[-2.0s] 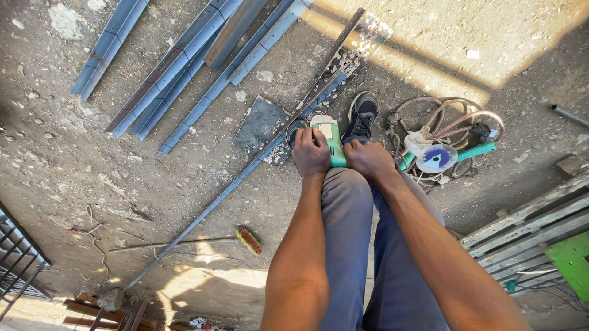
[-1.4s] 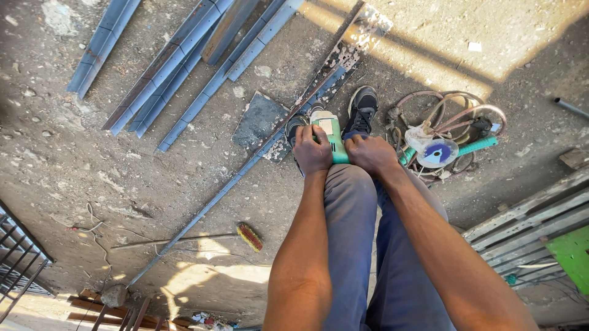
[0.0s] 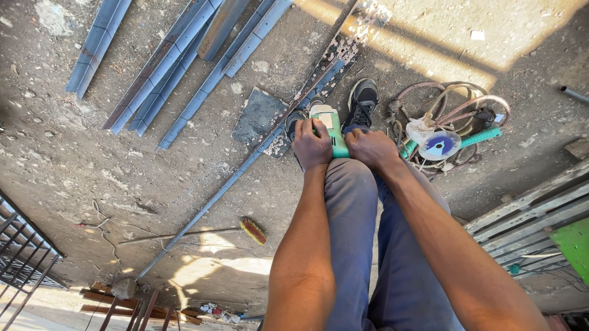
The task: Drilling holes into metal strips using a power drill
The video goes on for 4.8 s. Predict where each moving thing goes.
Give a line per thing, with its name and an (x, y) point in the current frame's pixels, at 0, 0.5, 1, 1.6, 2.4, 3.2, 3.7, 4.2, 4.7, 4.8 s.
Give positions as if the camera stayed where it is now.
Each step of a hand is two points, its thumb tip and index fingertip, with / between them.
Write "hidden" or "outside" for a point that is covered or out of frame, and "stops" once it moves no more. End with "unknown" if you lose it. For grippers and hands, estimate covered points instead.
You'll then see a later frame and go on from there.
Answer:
green power drill: (329, 131) (329, 131) (330, 131) (324, 134) (328, 155) (346, 137) (344, 129) (347, 128) (350, 123) (351, 123)
left hand: (315, 120)/(315, 122) (313, 121)/(315, 124) (313, 122)/(315, 125) (305, 128)/(309, 131) (349, 148)/(324, 139) (362, 126)/(340, 113) (361, 117)/(331, 101) (366, 117)/(335, 101) (363, 109)/(337, 97) (362, 110)/(335, 100)
right hand: (354, 144)/(354, 142) (353, 144)/(354, 140) (355, 142)/(355, 141) (348, 144)/(347, 143) (347, 191)/(353, 170) (354, 169)/(366, 154) (348, 160)/(363, 148) (351, 158)/(364, 146) (356, 153)/(369, 140) (356, 154)/(369, 140)

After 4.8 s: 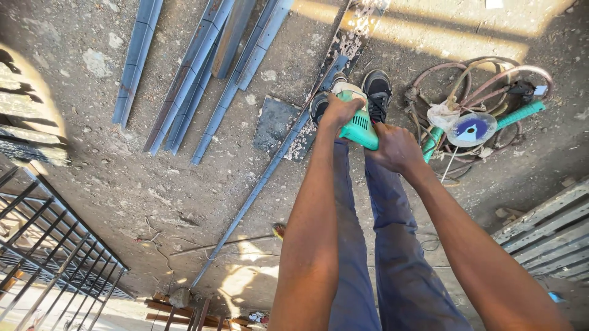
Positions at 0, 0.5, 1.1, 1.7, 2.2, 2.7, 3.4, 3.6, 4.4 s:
green power drill: (355, 120) (355, 121) (346, 111) (337, 101) (339, 105) (338, 104) (337, 103) (337, 104) (333, 108)
left hand: (364, 104)/(339, 99) (363, 105)/(337, 100) (353, 96)/(333, 90) (308, 109)/(316, 102) (316, 125)/(319, 117) (315, 124)/(320, 116) (313, 124)/(320, 113) (312, 126)/(317, 118) (305, 127)/(313, 116)
right hand: (363, 150)/(375, 134) (361, 152)/(375, 135) (357, 141)/(367, 127) (351, 145)/(352, 107) (365, 146)/(353, 107) (364, 140)/(351, 104) (366, 126)/(349, 103) (371, 128)/(344, 105) (369, 136)/(369, 131)

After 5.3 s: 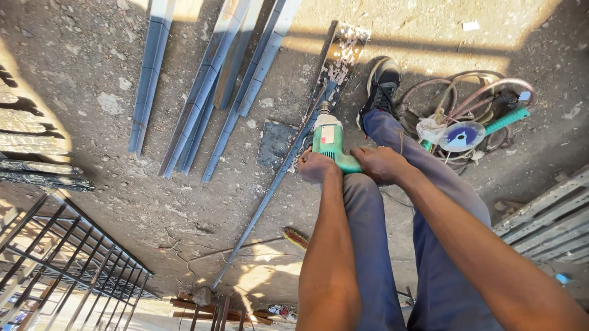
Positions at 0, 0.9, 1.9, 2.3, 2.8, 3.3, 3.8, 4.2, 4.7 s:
right hand: (362, 170)/(357, 157) (367, 164)/(365, 157) (364, 165)/(358, 154) (364, 162)/(363, 156) (361, 166)/(358, 158) (362, 164)/(358, 154) (359, 162)/(354, 148) (359, 163)/(355, 149) (362, 158)/(358, 151)

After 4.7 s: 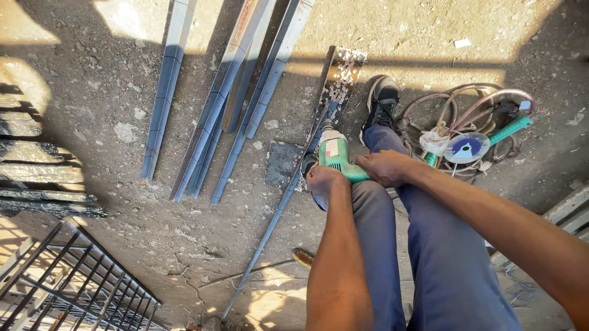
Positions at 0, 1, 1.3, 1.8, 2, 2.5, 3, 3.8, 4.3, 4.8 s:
green power drill: (334, 154) (338, 154) (337, 154) (338, 171) (339, 192) (463, 191) outside (503, 186) (382, 278) (347, 282)
left hand: (314, 171)/(319, 162) (320, 177)/(324, 164) (319, 177)/(324, 163) (315, 191)/(322, 181) (318, 212)/(324, 203) (331, 316)/(336, 305) (356, 329)/(356, 316) outside (358, 288)/(373, 264) (334, 285)/(339, 271)
right hand: (369, 172)/(364, 166) (373, 171)/(364, 163) (371, 171)/(367, 164) (372, 198)/(363, 184) (382, 229)/(369, 205) (464, 232)/(474, 214) outside (522, 221)/(548, 195) (437, 317)/(407, 284) (320, 239)/(324, 232)

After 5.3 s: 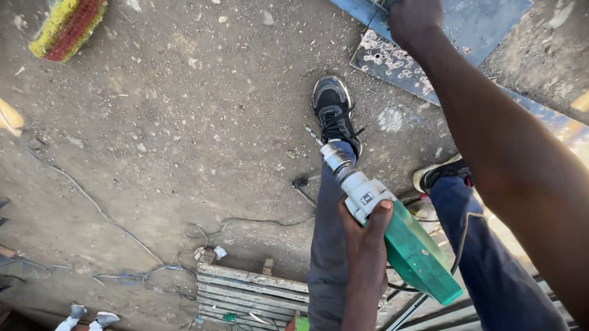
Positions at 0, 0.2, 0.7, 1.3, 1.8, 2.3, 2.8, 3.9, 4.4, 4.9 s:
green power drill: (391, 225) (391, 217) (404, 221) (426, 215) (428, 213) (419, 210) (419, 211) (410, 212) (412, 208) (413, 206)
long blue-grey metal angle strip: (361, 11) (336, 7) (421, 47) (383, 38) (376, 40) (420, 68) (402, 64) (373, 37) (368, 24) (395, 39)
left hand: (386, 204)/(364, 190) (387, 199)/(365, 186) (408, 205)/(379, 185) (439, 196)/(398, 177) (436, 191)/(398, 175) (428, 188)/(394, 168) (432, 189)/(392, 164) (420, 194)/(383, 174) (417, 187)/(381, 168) (418, 183)/(383, 165)
right hand: (395, 20)/(400, 22) (381, 23)/(398, 35) (522, 102)/(534, 103) (529, 98)/(519, 108) (444, 51)/(440, 50) (471, 72)/(463, 69) (473, 88)/(473, 87) (487, 95)/(486, 84) (482, 84)/(480, 78) (452, 72)/(461, 58)

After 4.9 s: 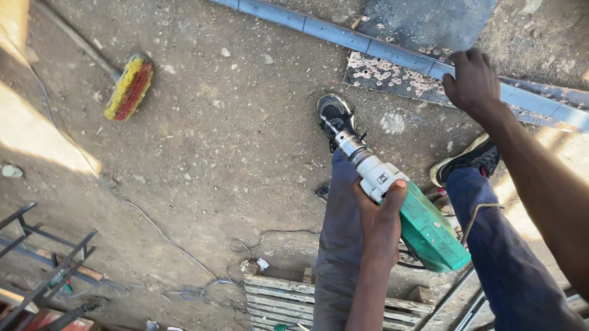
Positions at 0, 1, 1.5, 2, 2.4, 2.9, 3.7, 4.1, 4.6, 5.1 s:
green power drill: (405, 204) (382, 185) (447, 168) (439, 131) (387, 91) (378, 82) (373, 80) (368, 87) (352, 76) (361, 68)
left hand: (402, 184)/(378, 171) (367, 144)/(376, 146) (428, 125)/(426, 130) (425, 85)/(401, 113) (376, 44)/(365, 74) (367, 36)/(365, 65) (361, 32)/(361, 63) (355, 42)/(350, 72) (338, 79)/(341, 81) (346, 79)/(350, 75)
right hand: (445, 76)/(452, 61) (383, 240)/(395, 213) (445, 226)/(452, 205) (439, 176)/(481, 128) (375, 133)/(418, 91) (373, 126)/(412, 82) (372, 124)/(404, 75) (374, 133)/(395, 82) (374, 145)/(373, 85) (391, 142)/(381, 76)

